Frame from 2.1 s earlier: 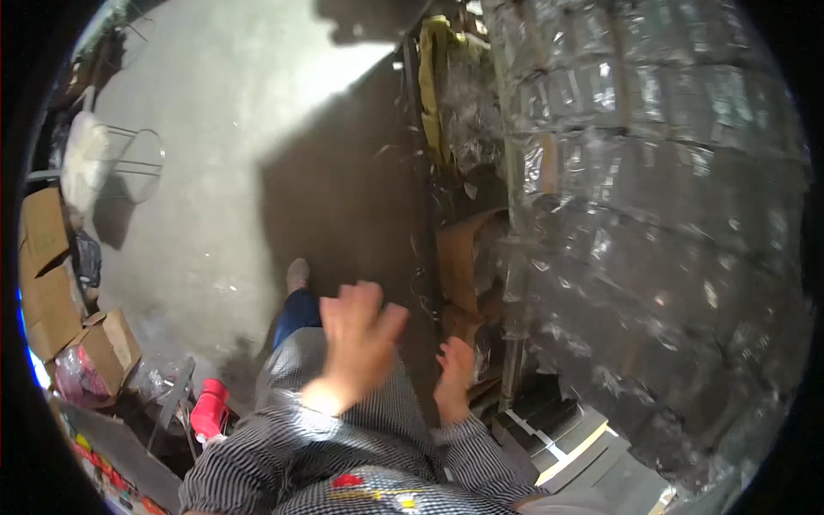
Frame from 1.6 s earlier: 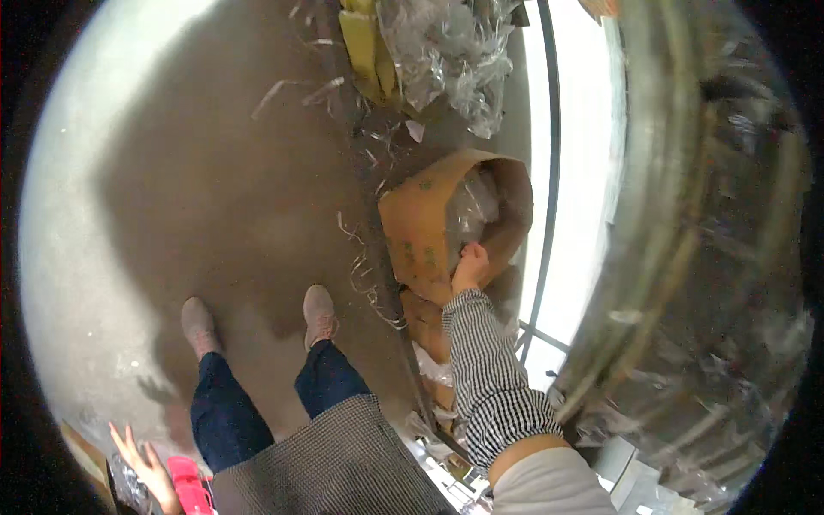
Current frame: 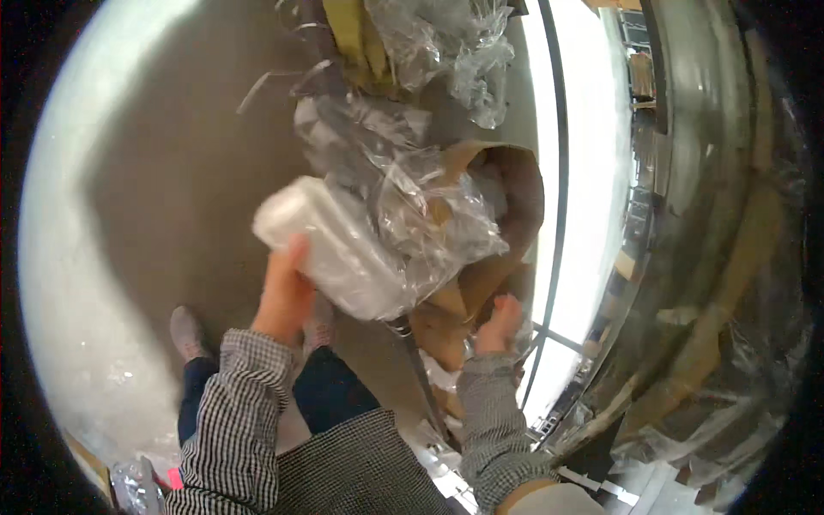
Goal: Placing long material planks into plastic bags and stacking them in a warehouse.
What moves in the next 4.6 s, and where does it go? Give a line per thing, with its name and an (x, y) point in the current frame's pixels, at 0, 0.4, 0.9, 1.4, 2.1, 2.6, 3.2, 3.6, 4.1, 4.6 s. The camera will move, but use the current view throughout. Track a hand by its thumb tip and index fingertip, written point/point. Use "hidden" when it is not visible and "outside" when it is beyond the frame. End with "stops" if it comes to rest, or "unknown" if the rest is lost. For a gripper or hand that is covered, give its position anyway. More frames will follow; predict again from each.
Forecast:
white roll of plastic bags: (332, 247) (172, 434) (215, 445) hidden hidden hidden hidden hidden outside hidden
crumpled clear plastic wrap: (418, 206) (381, 218) (504, 170) hidden hidden hidden hidden hidden hidden hidden
left hand: (297, 237)/(312, 219) (111, 436)/(125, 393) (135, 447)/(156, 407) unknown
right hand: (498, 298)/(503, 295) (414, 254)/(403, 257) (502, 289)/(500, 286) unknown

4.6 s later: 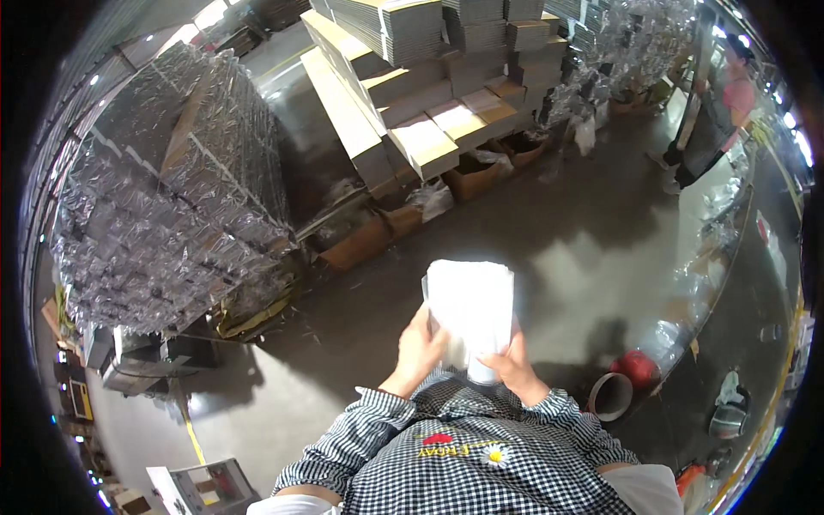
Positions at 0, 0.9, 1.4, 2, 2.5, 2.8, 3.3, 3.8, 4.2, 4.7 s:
white roll of plastic bags: (469, 313) (426, 331) (410, 347) (410, 359) (411, 361) (421, 363) (420, 364) (432, 332) (433, 310) (389, 312)
left hand: (444, 328)/(434, 309) (407, 335)/(407, 318) (381, 355)/(381, 337) (382, 369)/(379, 354) (385, 377)/(382, 363) (388, 378)/(385, 365) (397, 411)/(395, 388) (395, 346)/(389, 333) (425, 326)/(446, 321) (370, 302)/(379, 297)
right hand: (480, 355)/(488, 308) (458, 359)/(455, 333) (456, 338)/(472, 326) (483, 327)/(483, 328) (463, 337)/(458, 340) (480, 328)/(475, 339) (452, 358)/(452, 332) (471, 317)/(470, 306) (425, 331)/(427, 323) (416, 397)/(404, 381)

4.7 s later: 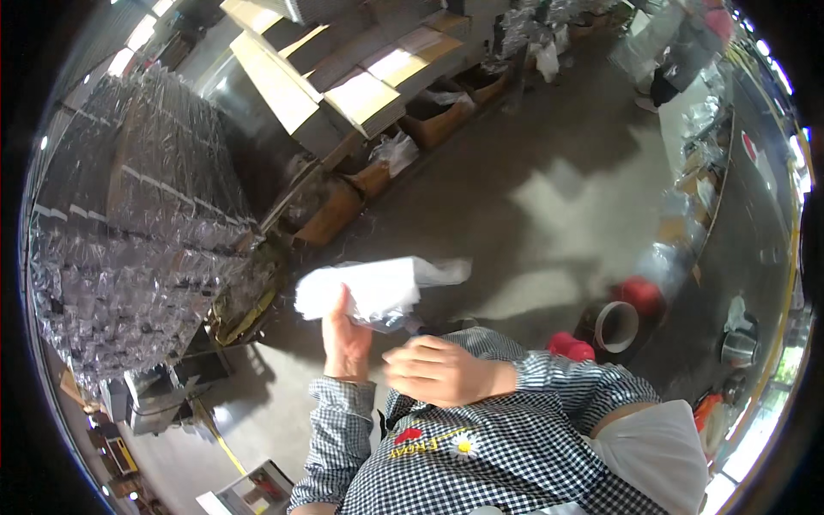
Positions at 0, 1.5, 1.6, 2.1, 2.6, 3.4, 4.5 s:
white roll of plastic bags: (367, 290) (285, 308) (289, 297) (296, 241) (301, 250) (297, 242) (303, 239)
left hand: (345, 284)/(354, 275) (344, 321)/(339, 316) (344, 296)/(342, 292) (334, 217)/(338, 218) (339, 230)/(339, 237) (378, 254)/(377, 252) (370, 262)/(370, 259)
right hand: (411, 380)/(394, 366) (332, 223)/(335, 218) (310, 205)/(312, 195) (330, 213)/(318, 211) (346, 216)/(334, 217) (326, 217)/(319, 223) (335, 211)/(329, 218)

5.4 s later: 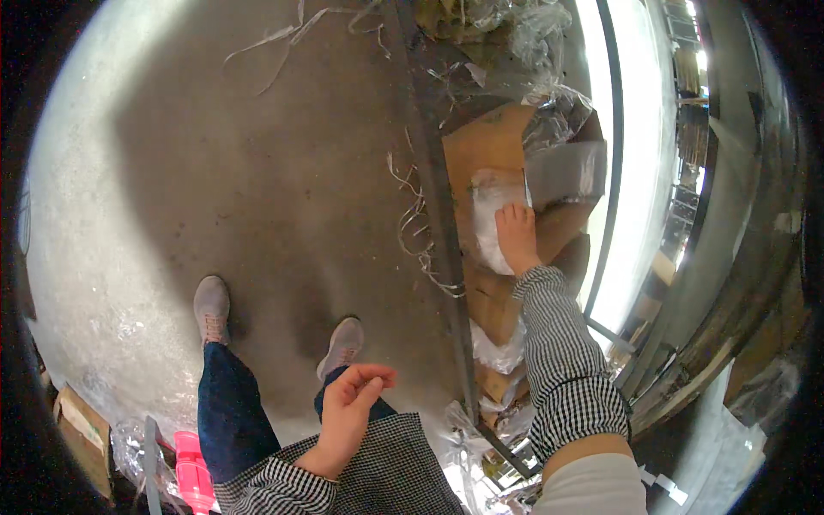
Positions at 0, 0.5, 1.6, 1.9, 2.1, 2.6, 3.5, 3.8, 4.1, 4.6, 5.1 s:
small bunch of long clear plastic bags: (496, 225) (491, 247) (502, 233) (501, 234) (505, 232) (536, 238) (528, 483) outside outside outside hidden
long tan plank bundle: hidden hidden hidden hidden hidden hidden (685, 356) (685, 356) (685, 356) (685, 356) (670, 404)
left hand: (380, 381)/(387, 371) (373, 384)/(382, 376) (376, 373)/(383, 365) (374, 368)/(383, 363) (372, 370)/(381, 364) (338, 340)/(346, 339) (485, 501)/(524, 453) outside outside unknown
right hand: (501, 222)/(501, 214) (495, 235)/(492, 225) (501, 236)/(501, 230) (501, 242)/(499, 234) (509, 246)/(509, 242) (540, 268)/(542, 262) (515, 502)/(516, 496) outside outside outside outside

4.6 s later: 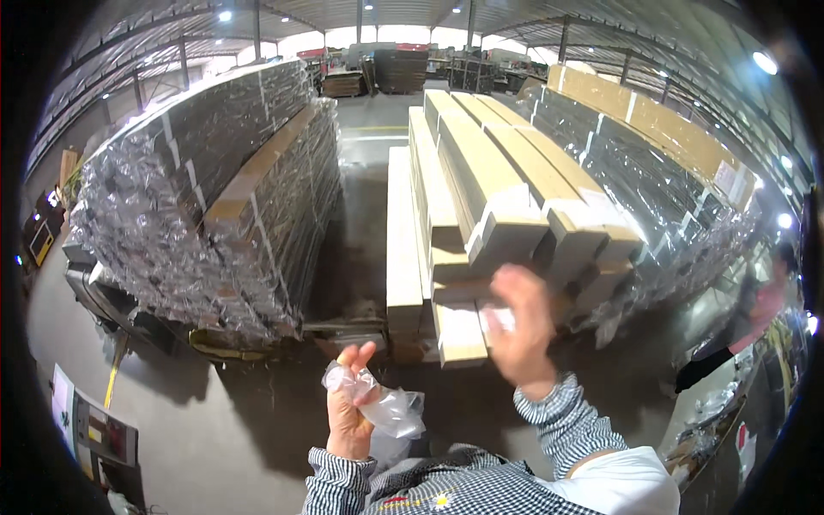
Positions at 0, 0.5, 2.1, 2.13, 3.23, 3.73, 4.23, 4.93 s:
small bunch of long clear plastic bags: (380, 403) (389, 397) (531, 464) (535, 467) (547, 348) (513, 407) hidden hidden
long tan plank bundle: (479, 165) (500, 205) (560, 253) (560, 253) (536, 241) (517, 253) (525, 350) (421, 458)
left hand: (344, 367)/(352, 356) (356, 379)/(381, 350) (500, 421)/(495, 427) (500, 428)/(493, 435) (526, 321)/(517, 317) (495, 365)/(489, 371) (463, 429)/(461, 401) (405, 454)/(404, 454)
right hand: (491, 309)/(501, 283) (524, 276)/(543, 251) (631, 426)/(607, 446) (632, 427)/(609, 444) (571, 307)/(577, 293) (541, 359)/(538, 350) (508, 395)/(509, 383) (459, 429)/(457, 420)

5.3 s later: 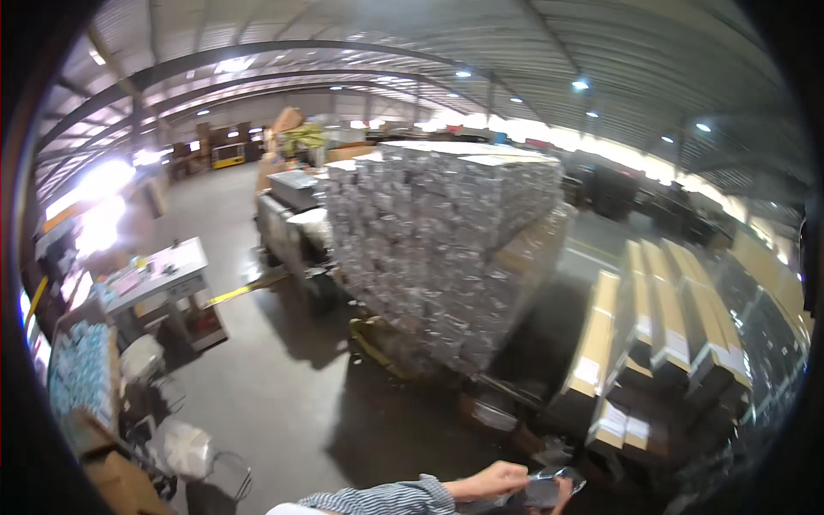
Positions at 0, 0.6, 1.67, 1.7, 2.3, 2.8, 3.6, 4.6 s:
small bunch of long clear plastic bags: (547, 487) (474, 388) (510, 393) (512, 398) (512, 473) (565, 485) (601, 513) (628, 455)
long tan plank bundle: (534, 502) (577, 308) (550, 229) stops
long tan plank bundle: (667, 324) (667, 324) (675, 318) (677, 322) (678, 369) stops
left hand: (532, 478)/(520, 485) (467, 365)/(471, 344) (480, 368)/(488, 352) (484, 365)/(491, 348) (525, 425)/(536, 402) (575, 452)/(571, 458) (619, 480)/(593, 494) (649, 408)/(644, 406)
right hand: (539, 501)/(559, 486) (549, 377)/(556, 367) (666, 357)/(682, 347) (668, 358)/(682, 348) (547, 464)/(553, 464) (622, 477)/(620, 465) (677, 495)/(661, 512) (677, 429)/(682, 420)

